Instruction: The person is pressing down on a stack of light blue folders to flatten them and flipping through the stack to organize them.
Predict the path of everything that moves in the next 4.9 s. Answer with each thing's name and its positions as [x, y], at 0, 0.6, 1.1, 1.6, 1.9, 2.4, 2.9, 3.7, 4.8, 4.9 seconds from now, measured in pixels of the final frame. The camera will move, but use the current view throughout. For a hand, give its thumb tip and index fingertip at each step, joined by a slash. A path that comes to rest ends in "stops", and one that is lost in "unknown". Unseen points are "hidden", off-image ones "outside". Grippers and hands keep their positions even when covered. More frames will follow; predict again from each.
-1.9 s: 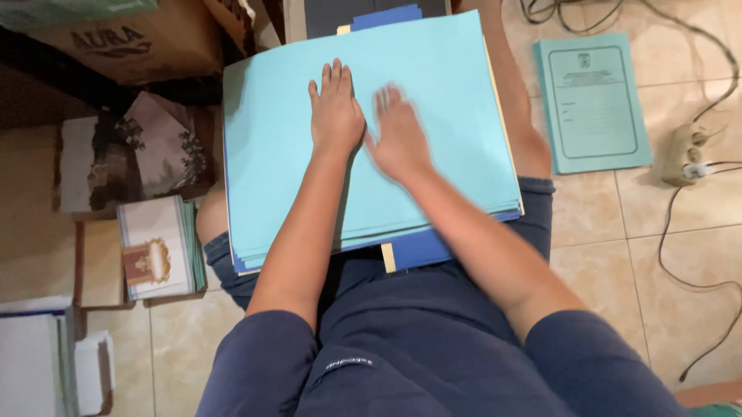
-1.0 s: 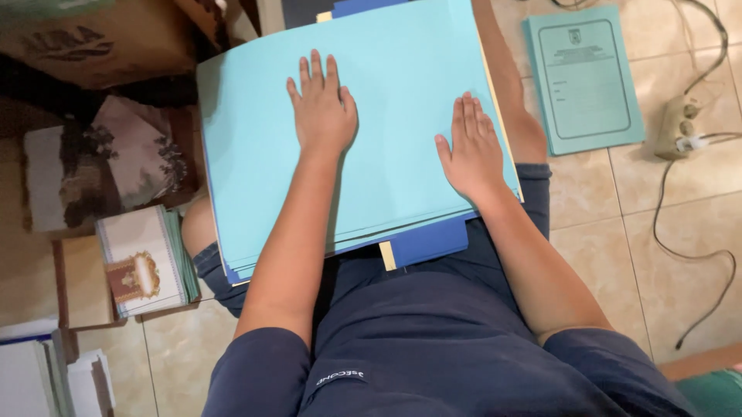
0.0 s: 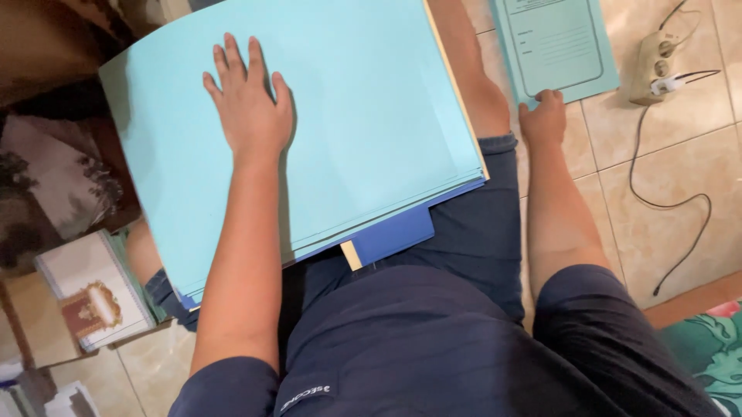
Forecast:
light blue printed folder: [554, 38] [553, 23] [401, 39] [358, 72] [321, 106] [317, 115] [311, 117] [273, 116] [275, 143] [282, 143]
left hand: [275, 77]/[251, 43] [269, 73]/[247, 41] [262, 74]/[245, 45] [276, 77]/[256, 43] [281, 81]/[244, 45] [285, 85]/[243, 46] [287, 86]/[243, 47] [252, 72]/[237, 44] [265, 81]/[242, 47] [279, 113]/[258, 78]
right hand: [524, 106]/[537, 100] [549, 77]/[547, 84] [405, 127]/[399, 109] [463, 112]/[481, 86] [441, 144]/[442, 103] [433, 153]/[435, 108] [422, 147]/[424, 108] [341, 148]/[317, 109] [309, 125]/[291, 95] [309, 123]/[290, 93]

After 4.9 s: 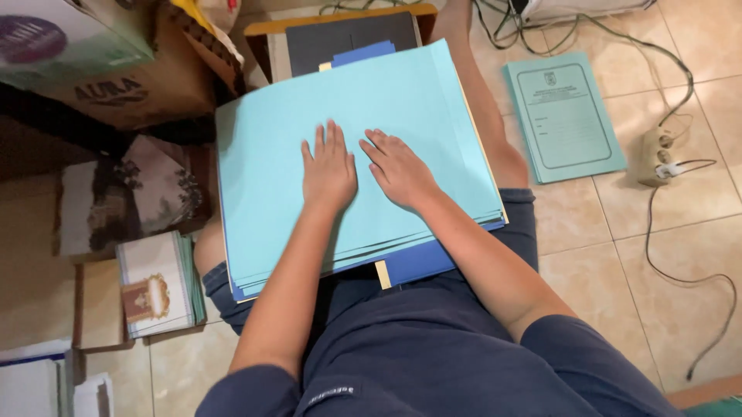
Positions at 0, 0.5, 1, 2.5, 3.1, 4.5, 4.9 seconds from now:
left hand: [349, 156]/[337, 130] [332, 99]/[318, 75] [342, 135]/[330, 112] [339, 137]/[329, 114] [350, 140]/[332, 115] [364, 145]/[333, 115] [359, 146]/[335, 116]
right hand: [372, 164]/[361, 142] [375, 166]/[362, 144] [381, 158]/[377, 131] [439, 176]/[463, 154] [473, 176]/[460, 162] [425, 180]/[442, 144] [404, 83]/[422, 58]

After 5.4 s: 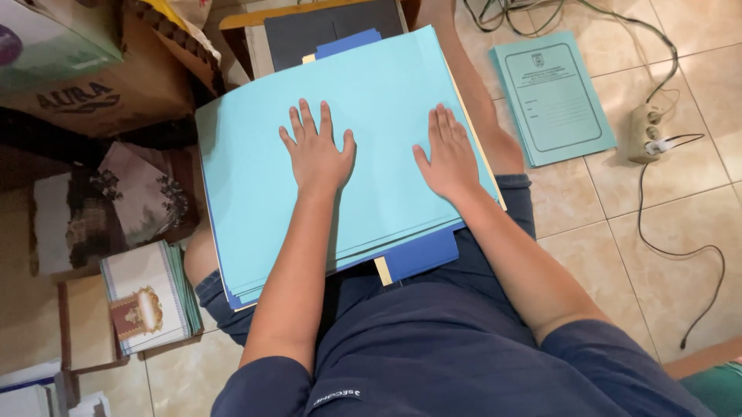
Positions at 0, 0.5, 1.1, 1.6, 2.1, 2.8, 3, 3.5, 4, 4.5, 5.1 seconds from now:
light blue printed folder: [359, 159] [352, 161] [354, 165] [353, 161] [357, 153] [332, 159] [349, 155] [331, 158] [343, 153] [349, 156] [337, 141]
left hand: [349, 132]/[324, 108] [343, 133]/[322, 108] [344, 136]/[321, 107] [342, 135]/[318, 110] [352, 151]/[340, 124] [365, 206]/[352, 173] [341, 143]/[327, 117] [362, 168]/[344, 138] [324, 87]/[297, 66] [342, 161]/[326, 134] [338, 146]/[320, 119]
right hand: [415, 146]/[434, 114] [399, 84]/[408, 53] [400, 86]/[411, 53] [402, 124]/[414, 93] [401, 121]/[416, 90] [399, 125]/[412, 92] [401, 122]/[414, 90] [404, 124]/[417, 92] [407, 121]/[418, 88] [409, 123]/[418, 95] [403, 131]/[423, 100]

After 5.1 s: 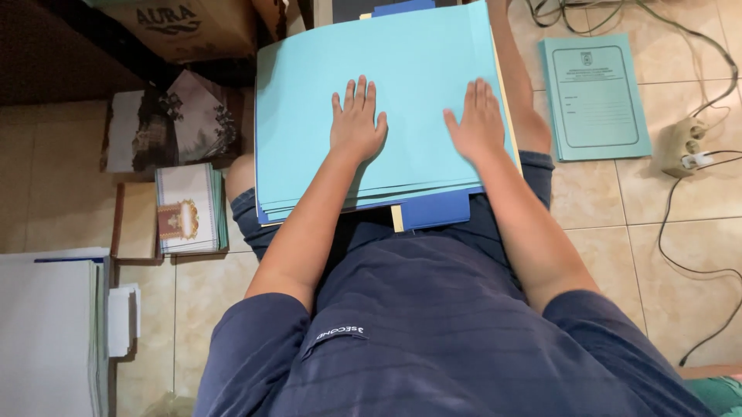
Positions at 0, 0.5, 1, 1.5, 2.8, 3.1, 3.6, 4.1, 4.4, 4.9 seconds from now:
light blue printed folder: [381, 110] [391, 111] [389, 113] [386, 121] [391, 121] [390, 125] [398, 115] [396, 119] stops
left hand: [382, 114]/[370, 87] [377, 62]/[360, 33] [375, 86]/[364, 60] [382, 93]/[366, 67] [382, 89]/[366, 63] [380, 54]/[368, 30] [392, 116]/[382, 88] [388, 84]/[374, 58] [388, 100]/[377, 75] [385, 76]/[372, 52]
right hand: [446, 112]/[472, 86] [454, 136]/[477, 102] [444, 116]/[469, 87] [433, 54]/[458, 28] [436, 107]/[456, 79] [441, 118]/[461, 89] stops

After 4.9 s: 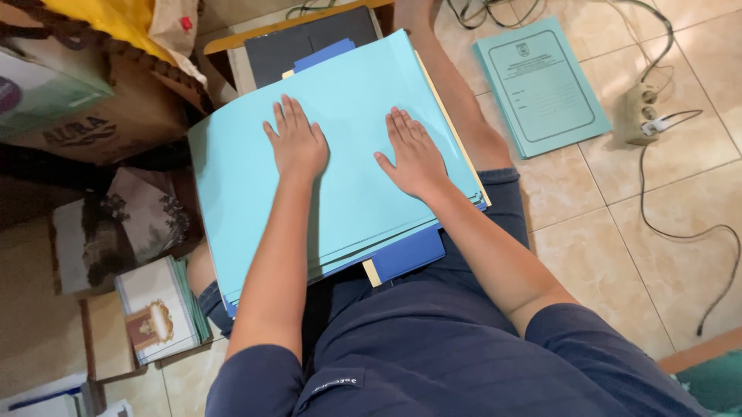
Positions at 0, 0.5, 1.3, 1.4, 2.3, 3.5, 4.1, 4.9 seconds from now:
light blue printed folder: [336, 164] [333, 164] [339, 164] [339, 166] [250, 203] stops
light blue printed folder: [541, 87] [541, 87] [541, 87] [541, 87] [548, 90] [539, 58] [426, 117] [375, 136]
left hand: [313, 126]/[294, 104] [310, 124]/[292, 101] [315, 138]/[295, 116] [317, 140]/[296, 117] [316, 140]/[295, 115] [315, 140]/[295, 115] [334, 140]/[315, 120] [327, 152]/[306, 130]
right hand: [377, 155]/[390, 117] [376, 156]/[390, 120] [382, 188]/[384, 149] [393, 203]/[391, 164] [531, 142]/[531, 145] [582, 66]/[579, 52] [484, 145]/[510, 125] [451, 166]/[453, 132]

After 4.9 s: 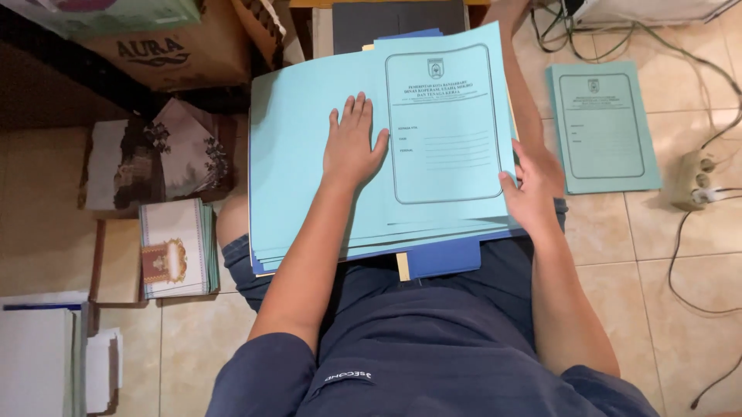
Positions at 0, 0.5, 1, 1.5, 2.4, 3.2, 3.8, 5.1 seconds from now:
light blue printed folder: [444, 125] [430, 134] [435, 133] [435, 133] [437, 134] [432, 135] [435, 130] [421, 141]
left hand: [387, 130]/[370, 104] [393, 135]/[374, 105] [399, 137]/[378, 103] [399, 137]/[378, 105] [399, 139]/[378, 106] [398, 141]/[377, 107] [399, 140]/[378, 107] [417, 132]/[421, 134]
right hand: [504, 175]/[515, 142] [497, 182]/[509, 147] [490, 180]/[510, 147] [487, 177]/[499, 147] [492, 168]/[493, 150] [486, 148]/[480, 145] [464, 167]/[474, 138] [509, 154]/[522, 125]

